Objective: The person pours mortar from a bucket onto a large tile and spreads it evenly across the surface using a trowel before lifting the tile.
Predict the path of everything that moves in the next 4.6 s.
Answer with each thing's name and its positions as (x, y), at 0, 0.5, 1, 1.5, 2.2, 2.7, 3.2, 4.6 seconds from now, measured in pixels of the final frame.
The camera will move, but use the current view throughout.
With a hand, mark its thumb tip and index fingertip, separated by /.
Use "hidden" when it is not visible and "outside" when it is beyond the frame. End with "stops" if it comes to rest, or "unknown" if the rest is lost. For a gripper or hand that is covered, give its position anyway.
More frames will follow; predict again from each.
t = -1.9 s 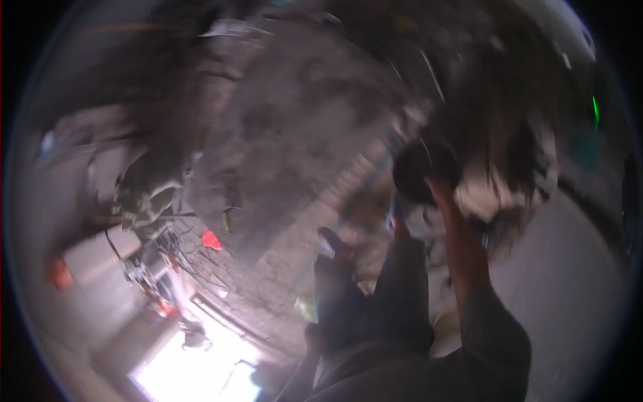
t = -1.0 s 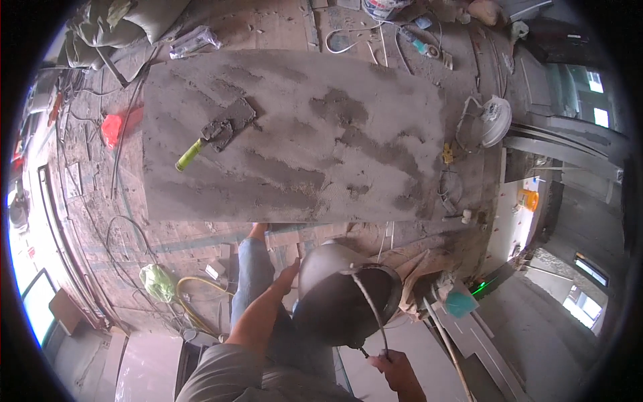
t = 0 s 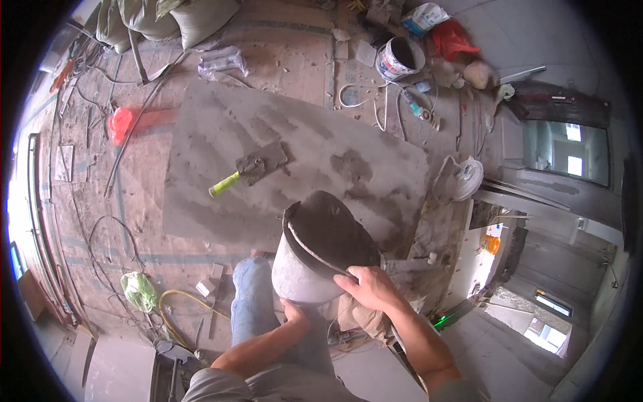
mortar bucket with handle: (323, 250) (331, 253) (327, 283) (351, 311) (352, 284) (346, 290) stops
green-handled trowel: (253, 167) (253, 167) (253, 167) (253, 167) (253, 167) (253, 167) (253, 167) (346, 218)
left hand: (281, 296)/(293, 295) (294, 300)/(307, 299) (274, 281)/(291, 275) (283, 305)/(279, 301) (280, 328)/(268, 309) (255, 313)/(237, 302) (257, 293)/(241, 284) (252, 290)/(234, 280)
right hand: (335, 280)/(350, 272) (340, 270)/(353, 268) (359, 339)/(364, 340) (369, 350)/(366, 353) (356, 299)/(353, 302) (322, 305)/(321, 301) (229, 184)/(227, 193) (340, 242)/(347, 247)

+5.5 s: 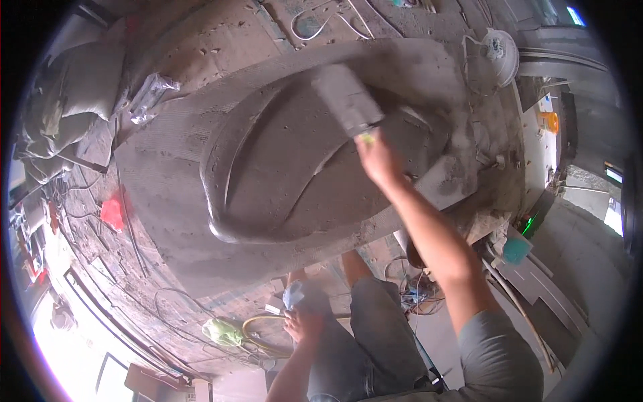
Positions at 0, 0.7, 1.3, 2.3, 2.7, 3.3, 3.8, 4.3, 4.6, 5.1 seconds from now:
green-handled trowel: (351, 105) (244, 153) (373, 138) (453, 74) (464, 76) (454, 72) (361, 79) (191, 172) (355, 109) (218, 203)
left hand: (317, 310)/(296, 306) (317, 310)/(292, 307) (317, 309)/(295, 304) (327, 313)/(306, 308) (332, 314)/(304, 308) (331, 318)/(303, 314) (321, 317)/(298, 313) (319, 315)/(296, 311) stops
right hand: (360, 137)/(374, 134) (252, 185)/(266, 175) (390, 165)/(401, 164) (461, 85)/(461, 98) (474, 89)/(473, 98) (472, 90)/(466, 98) (373, 100)/(372, 107) (206, 187)/(219, 180) (357, 137)/(366, 140) (245, 227)/(259, 226)

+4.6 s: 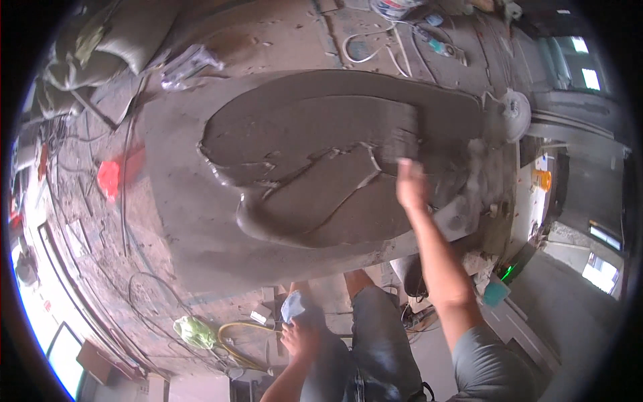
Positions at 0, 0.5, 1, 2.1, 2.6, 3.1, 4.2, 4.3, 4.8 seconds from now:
green-handled trowel: (402, 139) (258, 191) (363, 241) (324, 158) (221, 236) (284, 114) (396, 68) (403, 70) (186, 119)
left hand: (316, 324)/(294, 321) (320, 324)/(304, 319) (319, 325)/(301, 318) (313, 322)/(297, 317) (312, 325)/(295, 318) (314, 317)/(294, 315) (320, 315)/(300, 313) (322, 317)/(301, 313) (325, 316)/(306, 314)
right hand: (400, 163)/(403, 168) (276, 225)/(285, 227) (374, 254)/(371, 264) (339, 171)/(338, 192) (238, 250)/(250, 238) (294, 138)/(314, 138) (396, 84)/(410, 93) (403, 88)/(417, 93) (201, 122)/(222, 114)

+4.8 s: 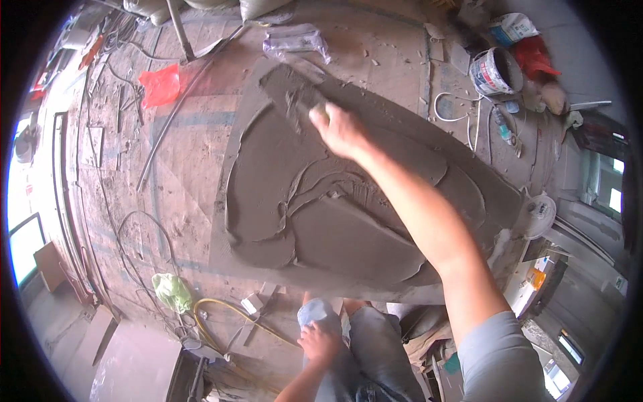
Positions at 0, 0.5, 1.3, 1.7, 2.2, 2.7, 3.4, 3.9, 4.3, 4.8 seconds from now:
green-handled trowel: (295, 98) (301, 101) (273, 158) (296, 89) (341, 61) (271, 221) (244, 289) (276, 270) (259, 261) (405, 272)
left hand: (329, 332)/(309, 325) (334, 336)/(316, 329) (336, 336)/(318, 329) (338, 337)/(316, 330) (337, 337)/(315, 330) (323, 341)/(306, 340) (312, 347)/(299, 342) (304, 351)/(293, 348) (301, 356)/(287, 349) (295, 352)/(281, 344)
right hand: (315, 112)/(329, 113) (338, 107)/(346, 122) (301, 181)/(315, 169) (316, 102)/(335, 99) (354, 80)/(372, 83) (290, 233)/(304, 228) (267, 309)/(277, 301) (291, 299)/(303, 292) (267, 307)/(277, 298) (386, 295)/(392, 296)

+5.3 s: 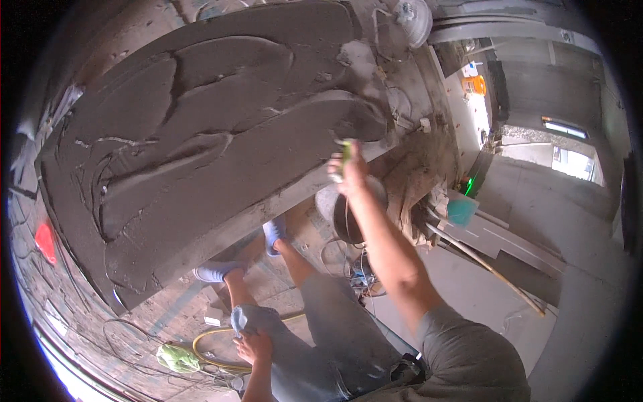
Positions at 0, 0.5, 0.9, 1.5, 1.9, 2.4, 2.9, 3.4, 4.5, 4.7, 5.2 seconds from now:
green-handled trowel: (349, 133) (369, 115) (377, 164) (342, 158) (374, 181) (303, 215) (260, 227) (264, 209) (208, 250) (189, 301) (199, 294)
right hand: (357, 139)/(342, 147) (370, 131)/(372, 131) (372, 179)/(366, 183) (347, 193)/(347, 196) (388, 206)/(384, 211) (330, 241)/(333, 236) (295, 258)/(302, 246) (293, 236)/(296, 234) (235, 276)/(247, 268) (215, 315)/(221, 296) (232, 316)/(231, 295)

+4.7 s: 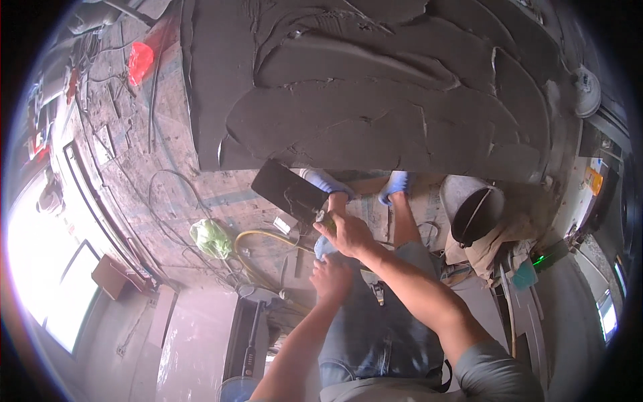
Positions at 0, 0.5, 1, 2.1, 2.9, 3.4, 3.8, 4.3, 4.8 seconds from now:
green-handled trowel: (294, 196) (307, 195) (245, 190) (189, 151) (175, 27) (194, 66) (178, 141) (375, 62) (521, 95)
left hand: (340, 266)/(323, 259) (337, 264)/(319, 257) (342, 263)/(324, 259) (333, 260)/(323, 253) (332, 255)/(317, 248) (329, 254)/(316, 247) (332, 257)/(315, 247) (323, 255)/(304, 246) (334, 254)/(312, 246)
right hand: (317, 226)/(331, 210) (331, 236)/(341, 215) (260, 223)/(277, 215) (204, 162)/(225, 153) (185, 24)/(203, 18) (209, 81)/(226, 87) (195, 163)/(212, 153) (370, 105)/(388, 107) (513, 113)/(509, 121)

